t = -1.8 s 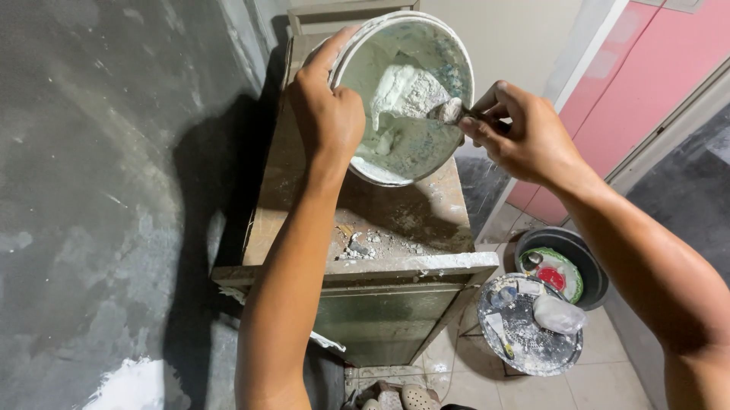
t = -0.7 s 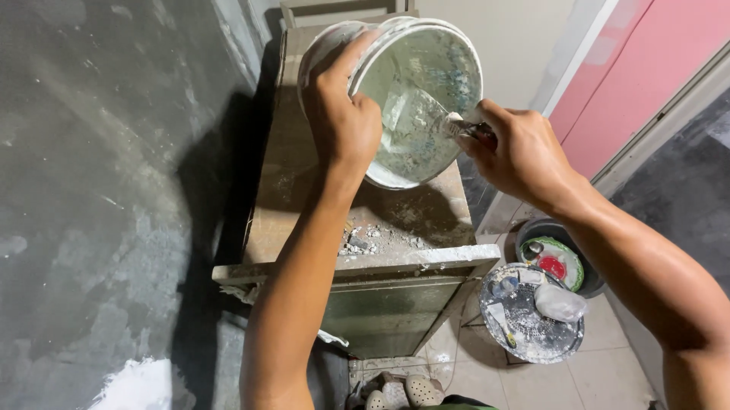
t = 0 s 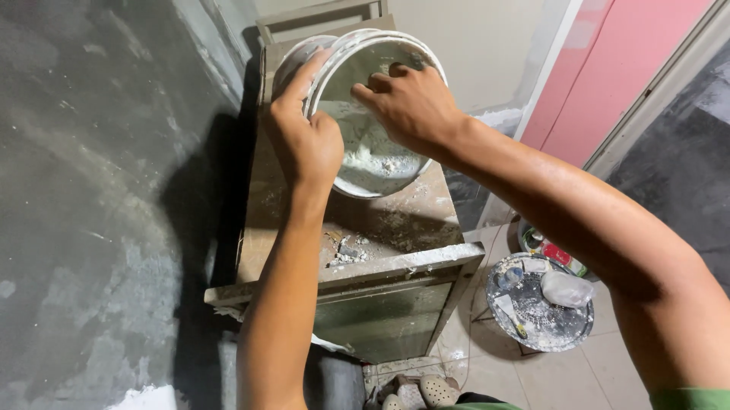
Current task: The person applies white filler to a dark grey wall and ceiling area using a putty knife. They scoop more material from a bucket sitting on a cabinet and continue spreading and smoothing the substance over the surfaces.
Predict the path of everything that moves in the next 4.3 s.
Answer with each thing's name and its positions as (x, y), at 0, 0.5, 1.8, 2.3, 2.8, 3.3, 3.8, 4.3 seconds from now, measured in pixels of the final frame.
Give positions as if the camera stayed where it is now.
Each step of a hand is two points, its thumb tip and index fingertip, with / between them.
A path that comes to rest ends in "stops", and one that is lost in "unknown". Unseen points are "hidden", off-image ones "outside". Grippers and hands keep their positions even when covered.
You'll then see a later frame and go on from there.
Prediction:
white paint bucket with red label: (367, 109) (363, 111) (363, 114) (362, 110) (364, 110) (358, 110) (357, 104) (338, 78)
putty knife with black and red handle: (367, 105) hidden (376, 123) (401, 116) (377, 152) (408, 96) (420, 102) (433, 78)
left hand: (309, 112)/(325, 50) (311, 109)/(329, 49) (308, 113)/(323, 53) (308, 111)/(321, 51) (310, 111)/(319, 53) (308, 108)/(315, 51) (296, 105)/(298, 50) (264, 75)/(257, 20)
right hand: (371, 102)/(358, 83) (380, 111)/(360, 88) (397, 125)/(397, 118) (415, 116)/(428, 113) (407, 169)/(399, 163) (436, 98)/(435, 85) (451, 101)/(456, 99) (469, 78)/(472, 90)

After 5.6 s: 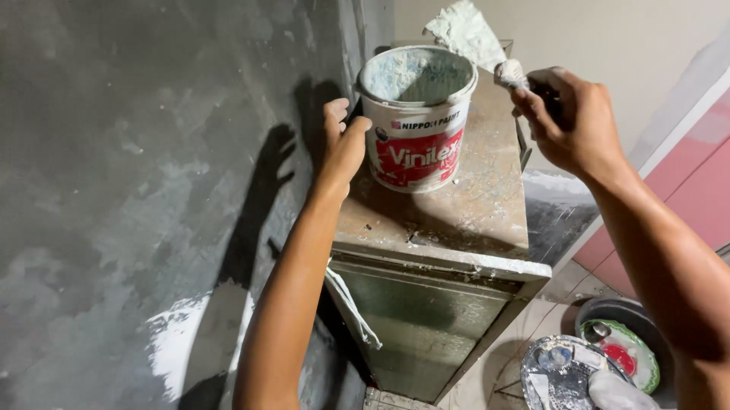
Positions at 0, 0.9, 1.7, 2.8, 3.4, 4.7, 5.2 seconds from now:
putty knife with black and red handle: (502, 68) (469, 105) (343, 266) outside outside outside outside
left hand: (363, 122)/(347, 102) (301, 212)/(295, 190) outside outside unknown
right hand: (520, 87)/(519, 89) (485, 121)/(490, 127) (374, 287)/(364, 273) outside outside outside outside

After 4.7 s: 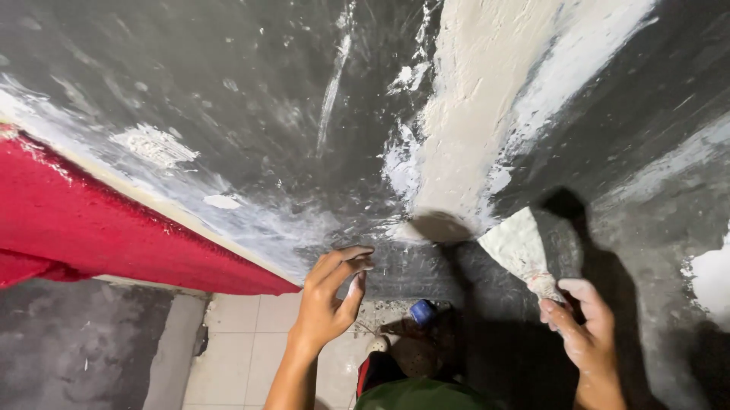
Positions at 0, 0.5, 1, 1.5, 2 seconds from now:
putty knife with black and red handle: (538, 280) (465, 278) (486, 254) (532, 161) outside
left hand: (360, 278)/(367, 264) (340, 280)/(348, 270) (287, 254)/(294, 240) (197, 216)/(208, 196) (144, 155)/(131, 134)
right hand: (546, 305)/(553, 289) (474, 298)/(462, 287) (516, 251)/(484, 271) (575, 174)/(520, 217) outside/(675, 32)

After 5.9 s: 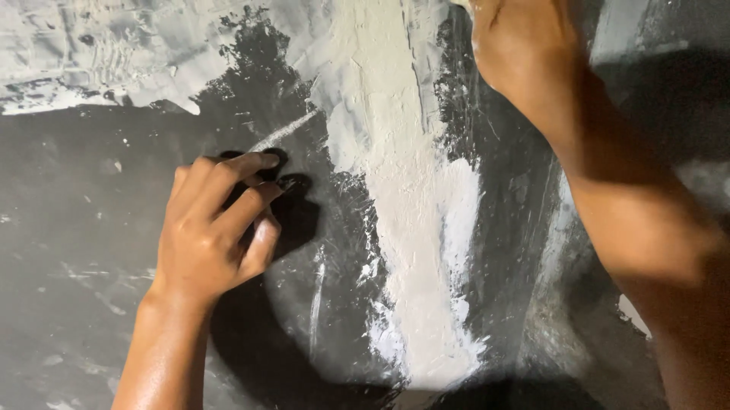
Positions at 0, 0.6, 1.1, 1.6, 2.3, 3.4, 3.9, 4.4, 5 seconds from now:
putty knife with black and red handle: hidden (487, 15) (489, 38) (461, 25) (460, 36) hidden hidden hidden (473, 27)
left hand: (272, 215)/(269, 199) (271, 220)/(265, 202) (269, 217)/(266, 202) (267, 222)/(259, 208) (258, 223)/(255, 210) (261, 227)/(254, 217) (254, 227)/(251, 213) stops

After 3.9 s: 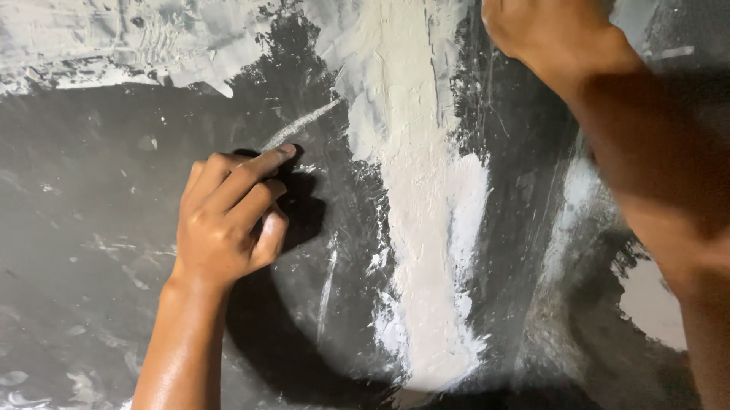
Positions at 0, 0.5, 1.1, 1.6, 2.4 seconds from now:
putty knife with black and red handle: hidden hidden (491, 23) (449, 80) (472, 104)
left hand: (277, 206)/(275, 193) (276, 206)/(272, 195) (276, 205)/(274, 195) (283, 213)/(274, 205) (288, 217)/(291, 201)

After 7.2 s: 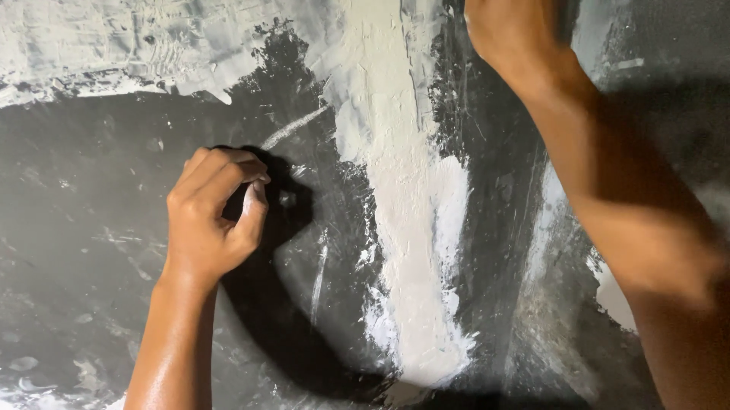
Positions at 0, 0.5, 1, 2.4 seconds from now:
putty knife with black and red handle: hidden (497, 17) (435, 21) outside
left hand: (255, 186)/(260, 173) (257, 184)/(259, 174) (300, 174)/(297, 167) outside

